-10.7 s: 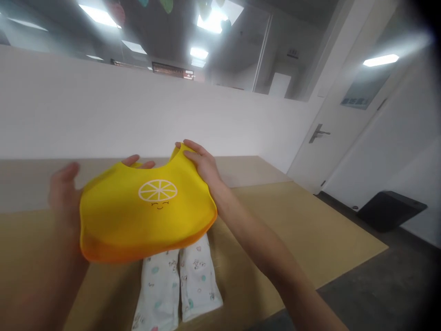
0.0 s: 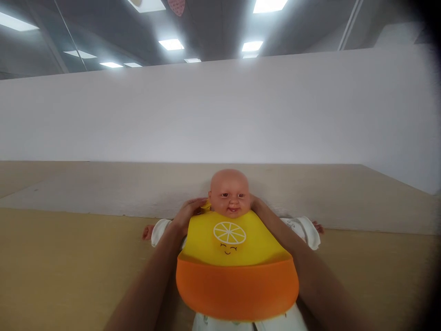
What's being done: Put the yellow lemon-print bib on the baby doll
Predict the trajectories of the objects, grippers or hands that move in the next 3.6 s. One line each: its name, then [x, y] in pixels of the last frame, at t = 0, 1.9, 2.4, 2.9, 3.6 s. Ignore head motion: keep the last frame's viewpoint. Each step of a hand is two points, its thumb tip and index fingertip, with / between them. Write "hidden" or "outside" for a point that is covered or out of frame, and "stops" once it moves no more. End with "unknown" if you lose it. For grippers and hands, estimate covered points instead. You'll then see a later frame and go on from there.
yellow lemon-print bib: hidden hidden [234, 258] [228, 247] [227, 245]
baby doll in white pajamas: hidden hidden [235, 267] [230, 259] [229, 258]

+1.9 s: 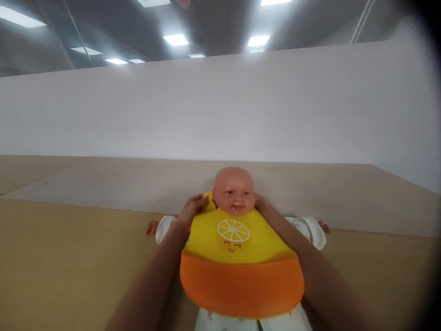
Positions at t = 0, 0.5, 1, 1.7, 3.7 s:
yellow lemon-print bib: hidden [237, 255] [231, 244] stops
baby doll in white pajamas: hidden [238, 264] [233, 256] stops

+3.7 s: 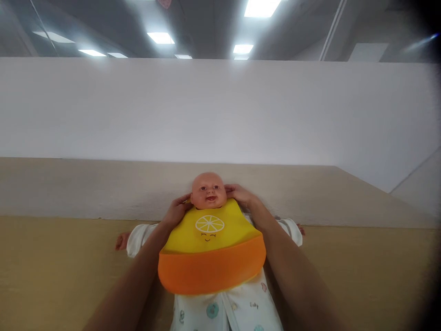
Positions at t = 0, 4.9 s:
yellow lemon-print bib: [211, 246] [218, 269]
baby doll in white pajamas: [214, 258] outside
left hand: [196, 204]/[198, 195] outside
right hand: [220, 199]/[213, 192] outside

